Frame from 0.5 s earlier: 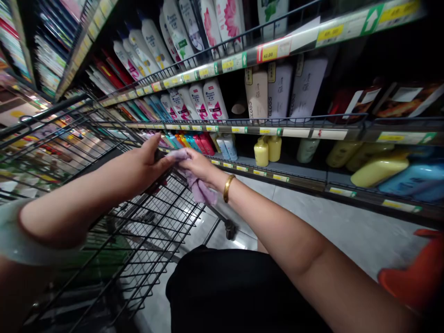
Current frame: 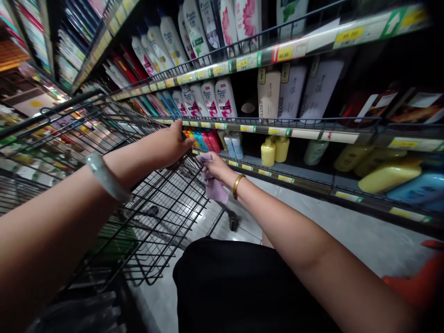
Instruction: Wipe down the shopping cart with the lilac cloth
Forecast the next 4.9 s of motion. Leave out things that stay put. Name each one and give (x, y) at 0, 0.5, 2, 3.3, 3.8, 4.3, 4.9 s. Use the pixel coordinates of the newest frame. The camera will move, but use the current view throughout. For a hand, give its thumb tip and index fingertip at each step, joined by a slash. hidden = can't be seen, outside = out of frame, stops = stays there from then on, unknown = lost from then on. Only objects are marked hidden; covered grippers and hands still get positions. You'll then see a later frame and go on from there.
lilac cloth: (212, 180) (203, 164) (186, 136) (192, 146) (195, 159) (193, 153) (198, 154)
black wire shopping cart: (128, 190) (117, 185) (135, 168) (135, 164) (135, 166) (124, 171) (105, 168)
left hand: (194, 141)/(181, 121) (172, 163)/(162, 154) (182, 142)/(180, 146) (182, 139)/(180, 143) (184, 138)/(182, 145) (183, 139)/(183, 145) (152, 165)/(151, 168)
right hand: (201, 160)/(200, 155) (205, 153)/(202, 146) (192, 145)/(189, 130) (196, 151)/(195, 138) (201, 153)/(203, 144) stops

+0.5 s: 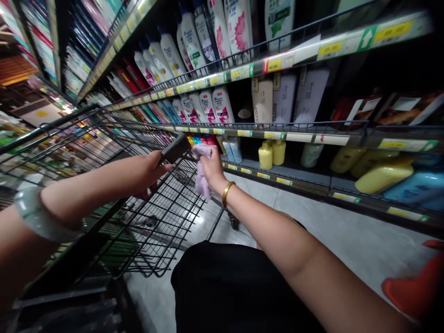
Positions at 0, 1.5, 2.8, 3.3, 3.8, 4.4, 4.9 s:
lilac cloth: (201, 168) (185, 143) (191, 152) (194, 164) (192, 158) (197, 160) (188, 155)
black wire shopping cart: (121, 190) (138, 174) (138, 170) (138, 172) (128, 176) (111, 174) (87, 181)
left hand: (172, 168)/(163, 160) (182, 149)/(180, 152) (181, 146)/(180, 149) (183, 145)/(181, 151) (182, 145)/(183, 151) (154, 170)/(153, 174) (133, 175)/(137, 196)
right hand: (203, 158)/(201, 151) (191, 151)/(188, 138) (194, 156)/(194, 145) (199, 158)/(201, 149) (196, 160)/(198, 151) (196, 158)/(199, 150) (187, 157)/(187, 149)

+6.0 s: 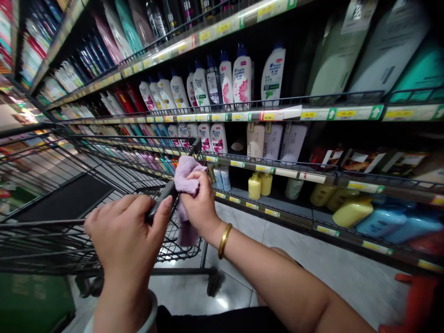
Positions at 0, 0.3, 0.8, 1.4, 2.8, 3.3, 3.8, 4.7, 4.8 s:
lilac cloth: (186, 183) (195, 184) (200, 186) (212, 185) hidden (240, 200) (236, 204) (227, 211) (227, 214)
black wire shopping cart: (97, 203) (84, 208) (88, 207) (80, 219) (88, 217) (98, 213) (95, 217) (58, 245) (59, 247)
left hand: (171, 200)/(156, 215) (156, 205)/(160, 198) (162, 201)/(156, 199) (187, 192)/(178, 190) (167, 187)/(162, 190) (151, 189)/(144, 198) (160, 189)/(154, 197) (159, 195)/(154, 200) (158, 195)/(154, 199)
right hand: (188, 192)/(190, 182) (196, 189)/(199, 180) (200, 188)/(203, 181) (211, 184)/(213, 177) unknown

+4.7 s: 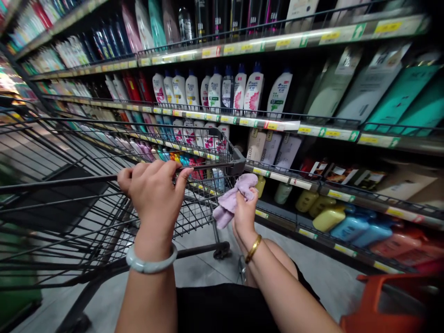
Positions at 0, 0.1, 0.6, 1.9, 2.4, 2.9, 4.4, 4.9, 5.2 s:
lilac cloth: (232, 198) (235, 198) (217, 190) (194, 194) (177, 180) (175, 189) (148, 189) (177, 178) (149, 189)
black wire shopping cart: (111, 194) (111, 196) (104, 196) (73, 199) (58, 201) (48, 210) (63, 189) (64, 193) (65, 195)
left hand: (189, 169)/(181, 175) (189, 169)/(181, 175) (188, 171)/(180, 175) (165, 172)/(171, 169) (129, 174)/(131, 176) (133, 178)/(136, 180) (93, 186)/(101, 187) unknown
right hand: (239, 192)/(247, 190) (238, 191)/(246, 187) (223, 198)/(215, 196) (197, 200)/(189, 200) (179, 194)/(171, 193) (176, 199)/(162, 194) (163, 201)/(149, 194) (180, 193)/(170, 185) (160, 199)/(150, 194)

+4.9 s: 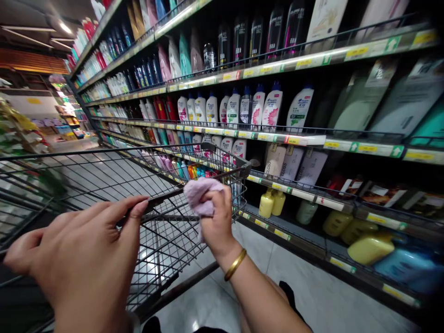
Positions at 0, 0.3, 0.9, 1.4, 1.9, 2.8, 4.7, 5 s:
lilac cloth: (201, 196) (176, 207) (196, 204) (205, 207) (209, 207) (217, 205) (201, 218) (183, 200)
black wire shopping cart: (109, 211) (110, 214) (110, 219) (55, 272) (60, 268) (93, 249) (107, 233) (99, 238)
right hand: (204, 211)/(195, 203) (186, 218)/(178, 212) (203, 216)/(196, 208) (210, 219)/(204, 211) (208, 218)/(206, 214) (219, 213)/(217, 205) (197, 212)/(203, 202) (185, 210)/(190, 200)

